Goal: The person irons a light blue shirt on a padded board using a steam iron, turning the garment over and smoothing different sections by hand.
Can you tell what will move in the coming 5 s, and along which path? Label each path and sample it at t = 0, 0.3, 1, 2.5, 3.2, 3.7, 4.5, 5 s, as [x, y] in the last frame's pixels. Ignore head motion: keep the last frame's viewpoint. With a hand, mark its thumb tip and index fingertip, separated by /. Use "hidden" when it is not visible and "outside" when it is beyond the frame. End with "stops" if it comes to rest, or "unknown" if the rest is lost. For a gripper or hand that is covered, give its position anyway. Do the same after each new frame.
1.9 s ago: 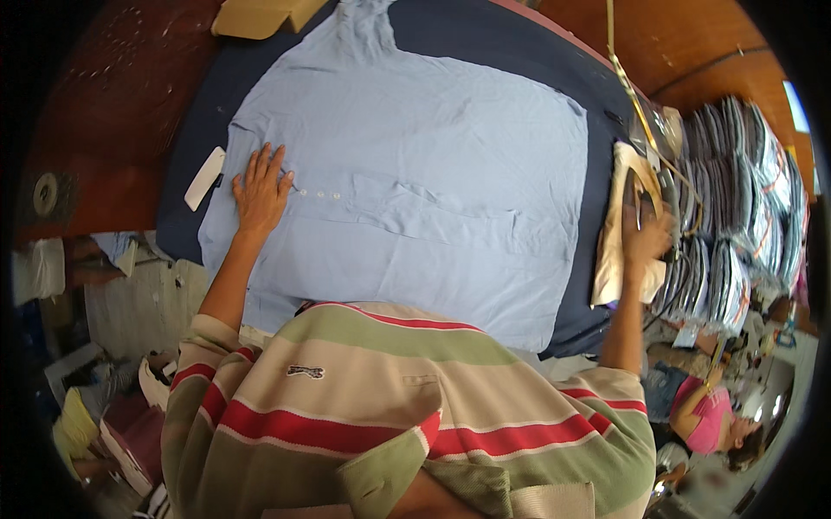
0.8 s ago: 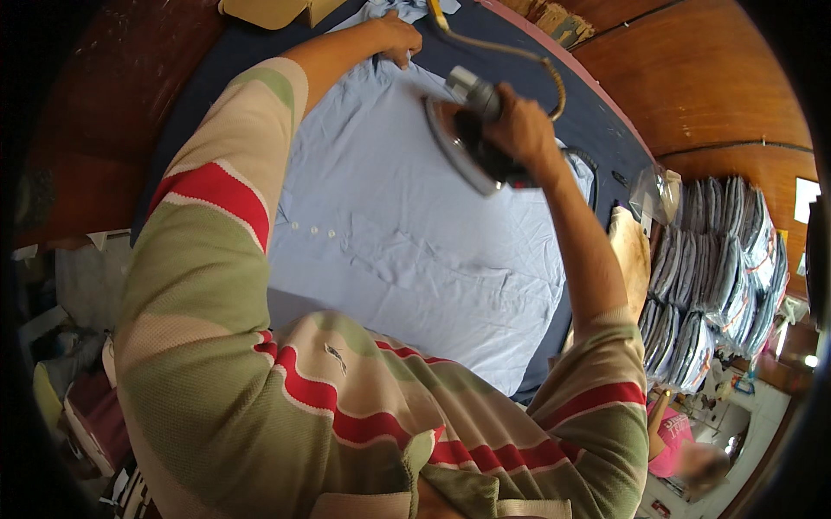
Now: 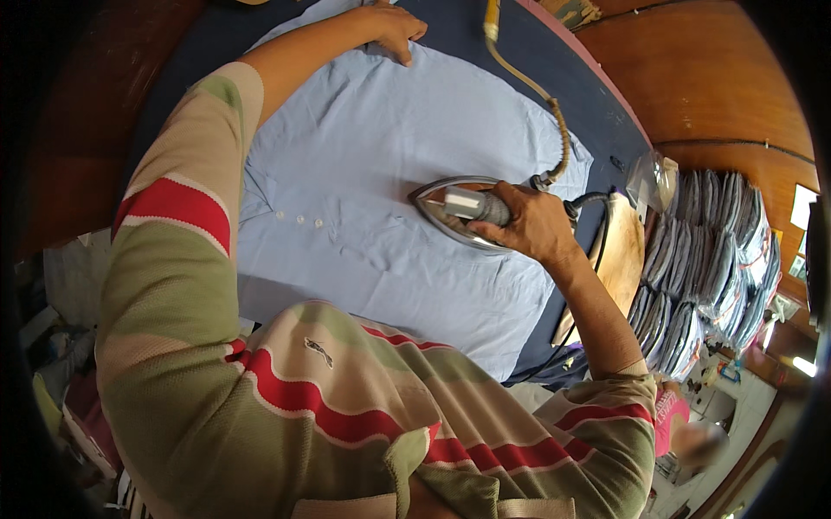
steam iron: [474, 214] [523, 143] [363, 122] [282, 165] [292, 166] [325, 179] [355, 95] [290, 153]
left hand: [401, 55]/[402, 43] [393, 46]/[400, 35] [243, 60]/[234, 60] [242, 169]/[239, 173] [184, 151]/[181, 150] [195, 118]/[182, 112] [237, 59]/[225, 59] [246, 55]/[238, 52]
right hand: [473, 223]/[495, 195] [529, 99]/[544, 111] [347, 89]/[383, 73] [266, 132]/[297, 96] [262, 137]/[289, 99] [293, 163]/[310, 118] [326, 55]/[366, 44] [271, 140]/[299, 105]

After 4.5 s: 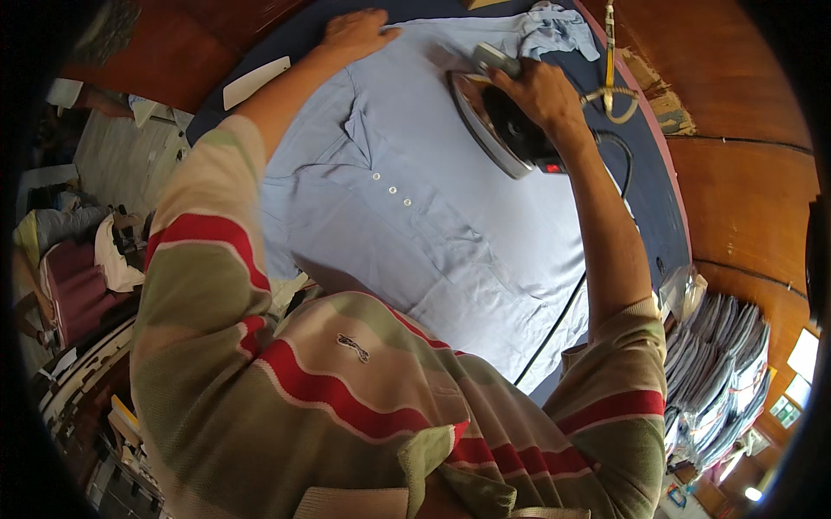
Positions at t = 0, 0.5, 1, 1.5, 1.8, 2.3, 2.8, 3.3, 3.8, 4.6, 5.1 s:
steam iron: [504, 119] [442, 141] [454, 75] [505, 206] [608, 177] [625, 280] [634, 235] [557, 172] [589, 293] [645, 280] [591, 295]
left hand: [393, 28]/[380, 22] [400, 29]/[393, 22] [399, 22]/[393, 18] [406, 33]/[411, 14] [445, 140]/[451, 100] [524, 113]/[544, 100] [519, 69]/[519, 60] [528, 50]/[533, 45] [445, 153]/[455, 123] unknown
right hand: [490, 72]/[519, 79] [418, 118]/[448, 101] [436, 35]/[466, 27] [501, 201]/[519, 184] [602, 135]/[611, 126] [629, 259]/[638, 250] [637, 210]/[645, 197] [541, 144]/[553, 126] [591, 279]/[603, 261] [652, 253]/[660, 246] [596, 294]/[603, 276]

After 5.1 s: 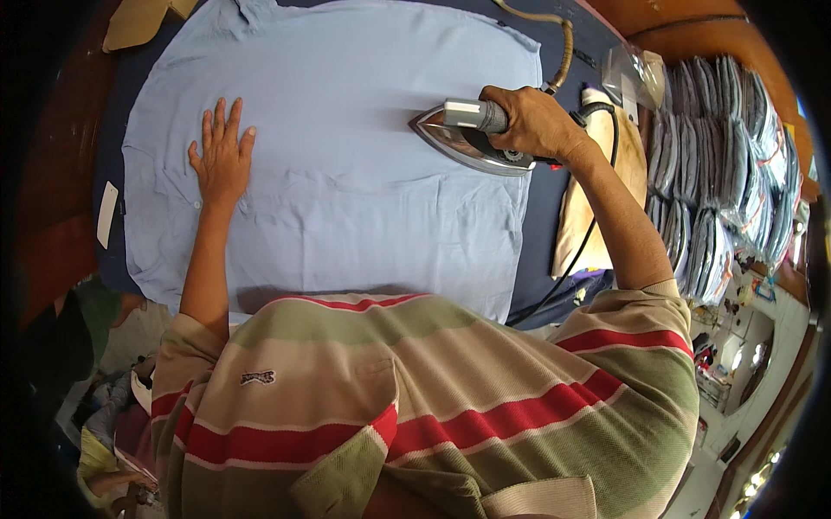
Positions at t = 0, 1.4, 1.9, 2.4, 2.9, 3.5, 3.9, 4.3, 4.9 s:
light blue shirt: [338, 175] [338, 175] [338, 175] [328, 185] [335, 138] [337, 137] [325, 160] [281, 178] [129, 327]
steam iron: [478, 136] [513, 115] [628, 192] [624, 192] [620, 193] [618, 181] [618, 173] [593, 181] [402, 213]
left hand: [249, 131]/[238, 102] [288, 28]/[295, 4] [185, 46]/[169, 33] [181, 20]/[184, 13] [209, 20]/outside [160, 205]/[139, 202] [145, 183]/[131, 177] [144, 143]/[130, 143] [149, 122]/[140, 106]
right hand: [494, 131]/[490, 106] [524, 93]/[533, 65] [645, 165]/[660, 155] [548, 29]/[551, 28] [533, 78]/[557, 57] [621, 185]/[645, 175] [634, 150]/[640, 152] [604, 169]/[618, 140] [430, 188]/[441, 146]

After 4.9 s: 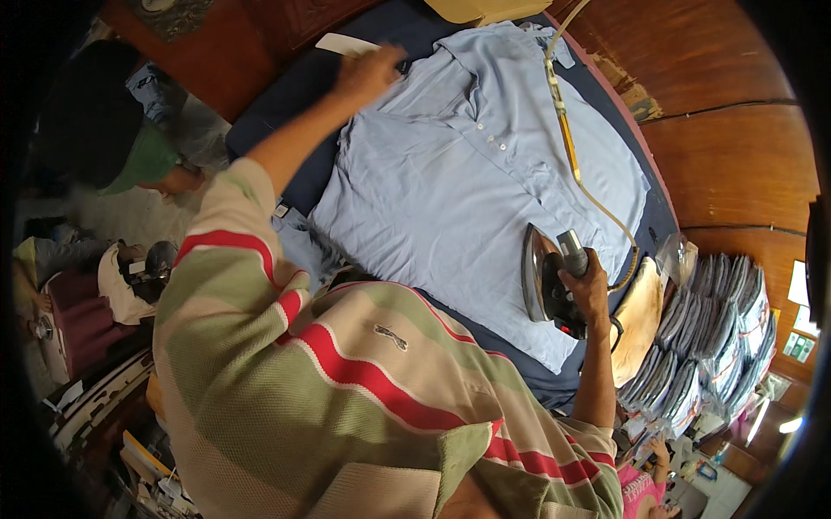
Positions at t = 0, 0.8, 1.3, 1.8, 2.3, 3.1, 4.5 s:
steam iron: [552, 279] [461, 163] [404, 140] [385, 153] [418, 164] [370, 135] [497, 295]
left hand: [400, 74]/[399, 55] [386, 94]/[394, 64] [318, 173]/[310, 181] [315, 160]/[309, 166] [356, 97]/[344, 97] [329, 169]/[312, 157] [397, 285]/[402, 279]
right hand: [562, 274]/[578, 252] [457, 137]/[479, 116] [375, 106]/[409, 87] [360, 127]/[393, 104] [400, 132]/[431, 119] [337, 103]/[369, 90] [494, 281]/[505, 261]

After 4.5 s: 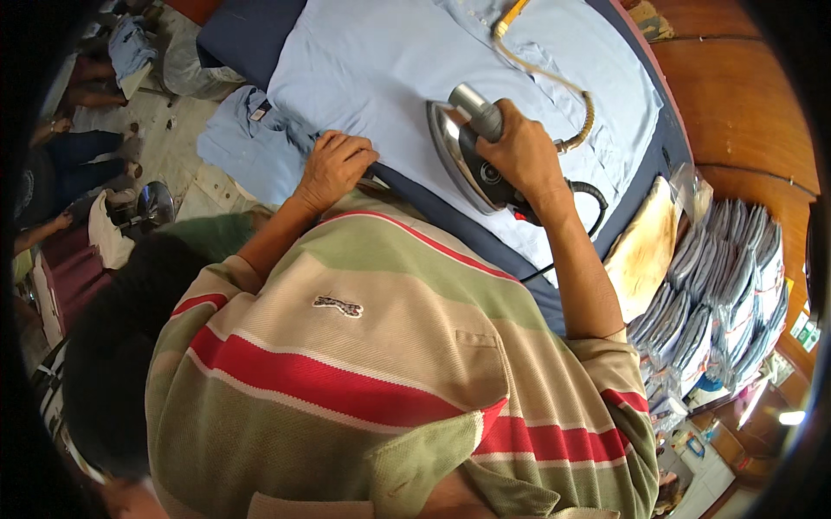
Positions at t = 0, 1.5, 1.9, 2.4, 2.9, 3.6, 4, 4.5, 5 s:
steam iron: [478, 156] [419, 65] [414, 16] [420, 9] [409, 9] [498, 107] [611, 202] [573, 263] [603, 212]
left hand: [366, 165]/[372, 157] [316, 12]/[302, 15] outside outside outside [386, 13]/[385, 0] [417, 32]/[426, 7] [409, 20]/outside [460, 212]/[488, 188]
right hand: [477, 150]/[492, 131] [399, 29]/[440, 34] outside outside outside [490, 73]/[517, 71] [627, 168]/[635, 170] [593, 241]/[606, 243] [619, 188]/[624, 186]

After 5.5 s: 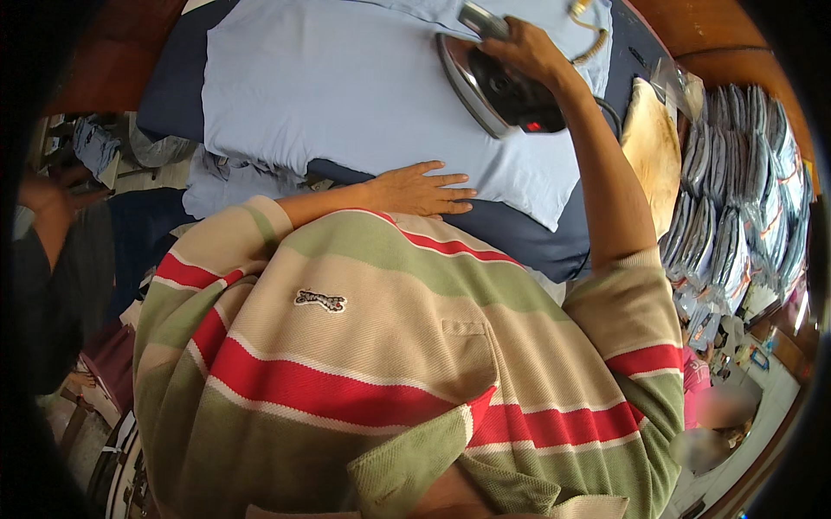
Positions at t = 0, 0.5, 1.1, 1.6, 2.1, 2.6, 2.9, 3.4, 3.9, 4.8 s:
steam iron: [496, 82] [405, 172] [346, 154] [535, 114] [575, 203] [563, 159] [462, 138] [483, 94] [592, 178] [653, 177]
left hand: [436, 221]/[466, 209] [304, 164]/[303, 156] [302, 165]/[298, 156] [357, 127]/[350, 89] [335, 130]/[329, 91] [338, 130]/[330, 92] [333, 128]/[326, 90] [329, 129]/[325, 91] [340, 134]/[333, 96] [227, 33]/[216, 35]
right hand: [481, 50]/[496, 40] [403, 167]/[408, 138] [328, 132]/[343, 106] [540, 82]/[551, 73] [592, 190]/[600, 179] [570, 145]/[577, 129] [466, 140]/[467, 112] [480, 74]/[496, 57] [611, 164]/[616, 150] [666, 157]/[670, 158]

